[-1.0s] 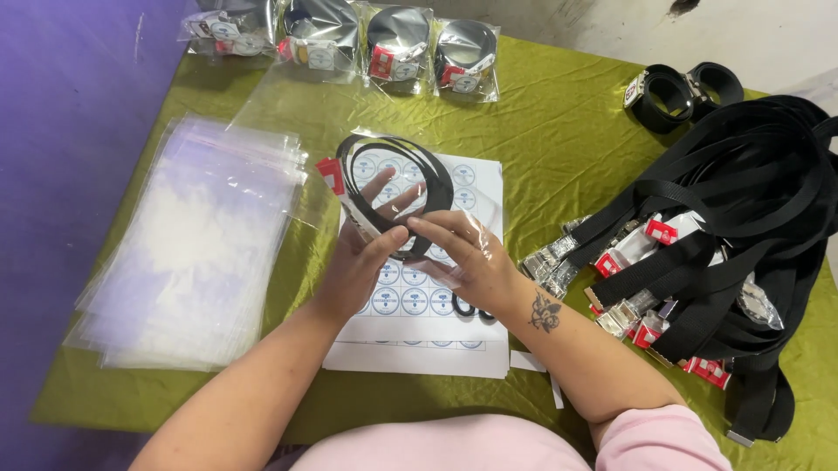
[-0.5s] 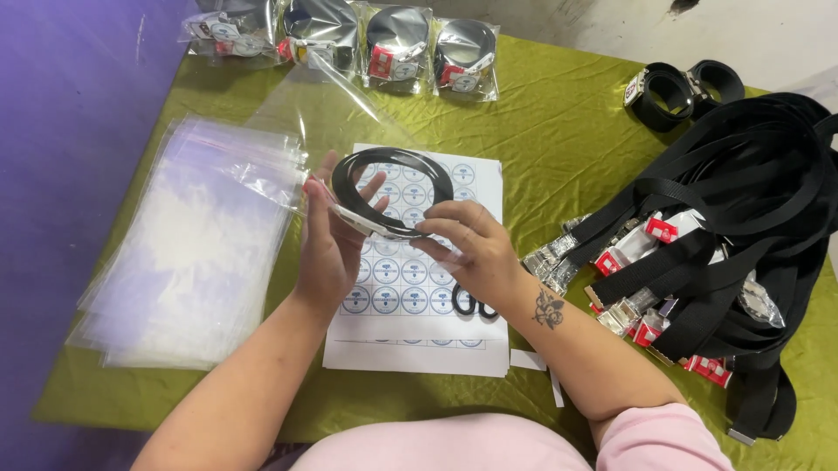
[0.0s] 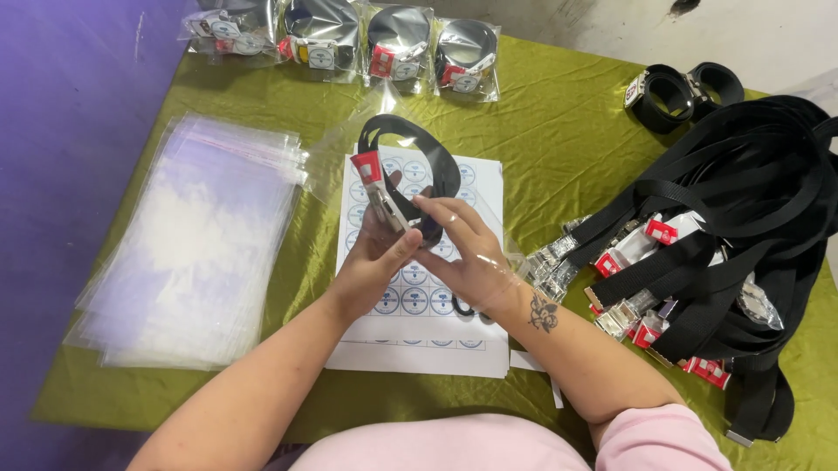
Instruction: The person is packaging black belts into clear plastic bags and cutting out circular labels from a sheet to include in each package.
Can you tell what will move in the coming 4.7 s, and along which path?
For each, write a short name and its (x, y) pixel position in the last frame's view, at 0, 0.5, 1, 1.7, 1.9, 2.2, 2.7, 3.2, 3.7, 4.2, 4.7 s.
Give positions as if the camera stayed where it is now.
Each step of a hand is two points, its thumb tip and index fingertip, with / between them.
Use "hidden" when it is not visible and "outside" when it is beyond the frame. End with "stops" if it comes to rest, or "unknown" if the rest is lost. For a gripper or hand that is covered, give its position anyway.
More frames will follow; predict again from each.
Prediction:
coiled black belt in clear plastic bag: (406, 181) (393, 193) (400, 192) (380, 183) (383, 186) (400, 192) (424, 175) (415, 191) (423, 163) (422, 166) (504, 149)
left hand: (422, 229)/(407, 182) (355, 192)/(378, 169) (397, 226)/(382, 170) (386, 219)/(376, 161) (379, 217)/(372, 165) (399, 233)/(395, 186) (448, 256)/(446, 276) (373, 215)/(377, 195) (391, 229)/(386, 174) (358, 216)/(334, 180) (357, 215)/(345, 186)
right hand: (410, 245)/(418, 198) (409, 243)/(406, 227) (408, 244)/(397, 223) (410, 240)/(421, 186) (410, 240)/(408, 206) (415, 243)/(410, 231) (434, 218)/(438, 209) (443, 230)/(433, 192) (545, 149)/(558, 118) (528, 139)/(566, 108) (620, 109)/(645, 79)

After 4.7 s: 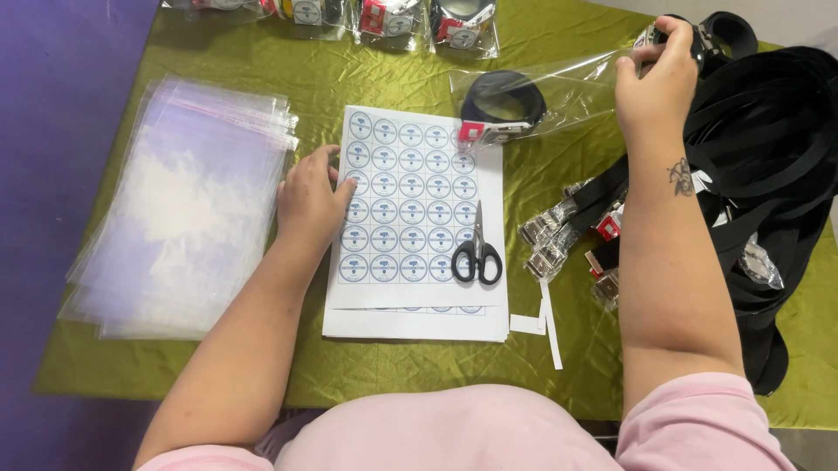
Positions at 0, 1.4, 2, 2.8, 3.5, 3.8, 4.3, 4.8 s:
coiled black belt in clear plastic bag: (504, 106) (524, 93) stops
white sheet of round blue labels: (410, 203) hidden (414, 296) (456, 154) (403, 65) (362, 100) (354, 80) (356, 117)
black-handled scissors: (477, 250) (498, 222) (504, 200) (567, 168) (536, 218) (495, 278) (481, 281) (492, 266)
left hand: (351, 181)/(338, 151) (286, 119)/(300, 114) (390, 211)/(389, 210) (458, 212)/(456, 231) (407, 194)/(455, 224) (407, 207)/(447, 219) (392, 196)/(430, 213) (399, 216)/(425, 227)
right hand: (628, 61)/(656, 26) (495, 235)/(499, 222) (481, 230)/(486, 211) (531, 166)/(551, 164) (512, 225)/(508, 221) (486, 301)/(475, 285) (473, 303)/(470, 293) (487, 282)/(466, 272)

